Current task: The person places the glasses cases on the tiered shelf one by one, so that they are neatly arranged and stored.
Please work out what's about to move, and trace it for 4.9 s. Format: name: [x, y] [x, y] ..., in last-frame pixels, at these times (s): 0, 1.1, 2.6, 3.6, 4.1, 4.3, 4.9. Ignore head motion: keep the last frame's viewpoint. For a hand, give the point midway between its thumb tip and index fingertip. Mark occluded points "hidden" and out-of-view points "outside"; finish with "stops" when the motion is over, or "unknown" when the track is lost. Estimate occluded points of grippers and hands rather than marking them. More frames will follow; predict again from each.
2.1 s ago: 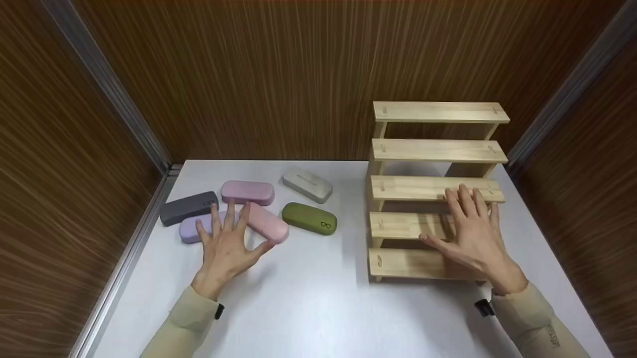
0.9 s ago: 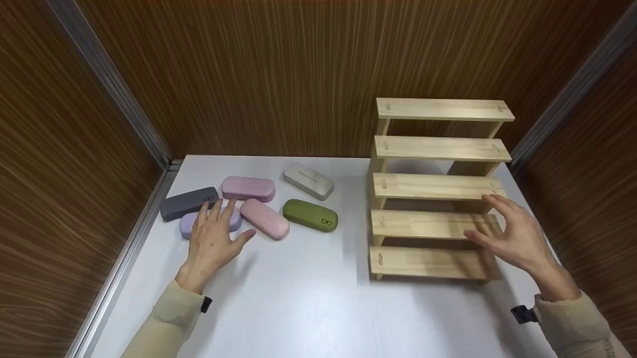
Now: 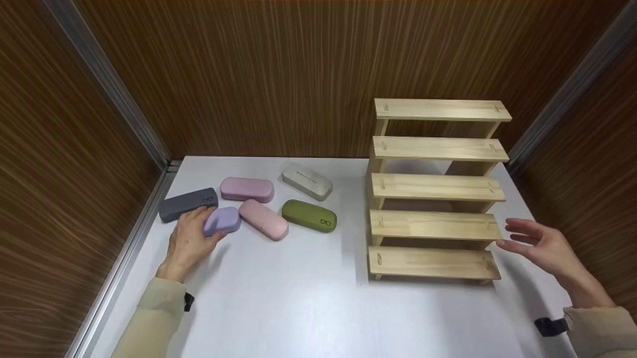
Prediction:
lavender glasses case: [211, 223] [212, 224] [213, 222] [215, 209] [232, 196] [238, 190] [269, 167]
left hand: [225, 218] [220, 222] [215, 221] [218, 208] [233, 196] [239, 191] [271, 167]
right hand: [503, 231] [495, 261] stops

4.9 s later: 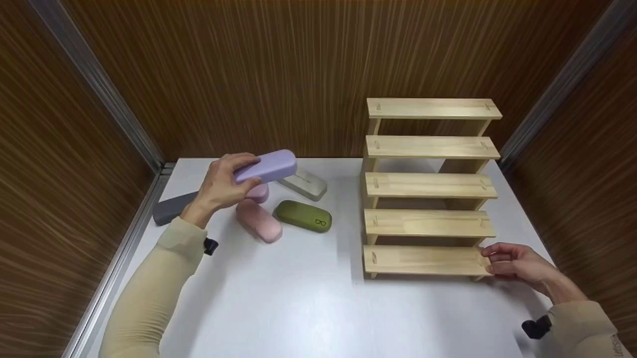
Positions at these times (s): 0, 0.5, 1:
lavender glasses case: [263, 168] [288, 154] [315, 138]
left hand: [265, 168] [291, 154] [315, 139]

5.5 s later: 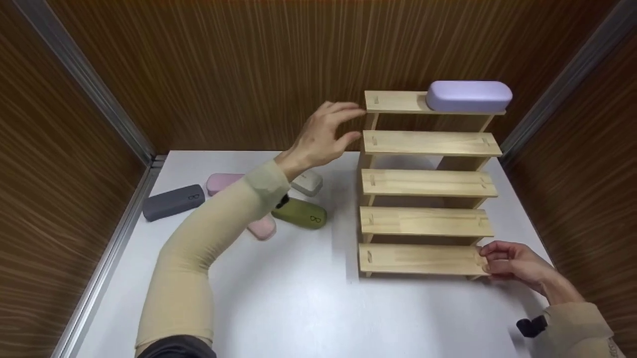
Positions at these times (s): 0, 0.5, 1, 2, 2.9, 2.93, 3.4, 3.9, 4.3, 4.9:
olive green glasses case: [299, 212] [299, 212] [299, 212] [298, 213] [299, 212] [299, 212] [298, 211] [293, 205] [291, 190] [298, 156]

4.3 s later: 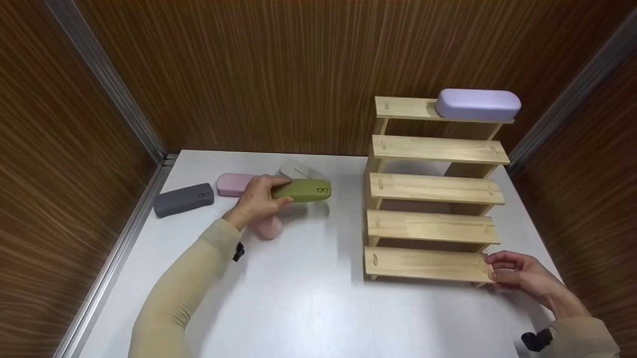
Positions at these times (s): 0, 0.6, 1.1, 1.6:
olive green glasses case: [300, 191] [308, 158] [321, 140] [344, 121]
left hand: [299, 187] [305, 156] [316, 138] [337, 119]

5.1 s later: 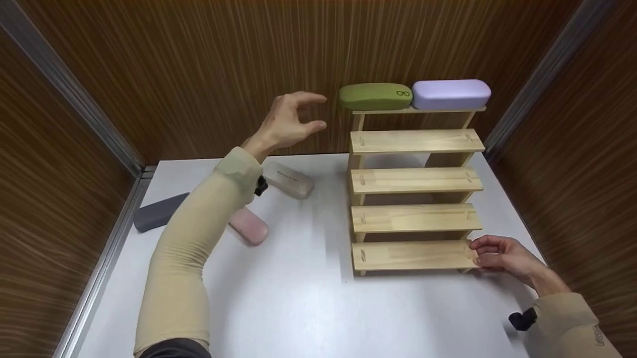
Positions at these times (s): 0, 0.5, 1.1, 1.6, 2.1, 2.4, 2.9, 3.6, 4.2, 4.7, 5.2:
light pink glasses case: [246, 224] [246, 224] [246, 224] [246, 224] [245, 223] [246, 220] [248, 218] [249, 217] [250, 211] [261, 203] [285, 192]
left hand: [332, 112] [304, 148] [265, 181] [253, 197] [251, 209] [249, 213] [248, 219] [248, 216] [249, 209] [259, 201] [283, 190]

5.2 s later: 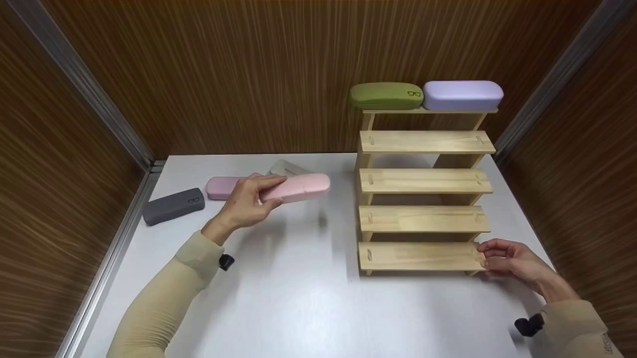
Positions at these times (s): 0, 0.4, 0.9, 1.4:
light pink glasses case: [294, 189] [320, 180] [369, 167] [412, 158]
left hand: [291, 187] [316, 178] [362, 164] [401, 154]

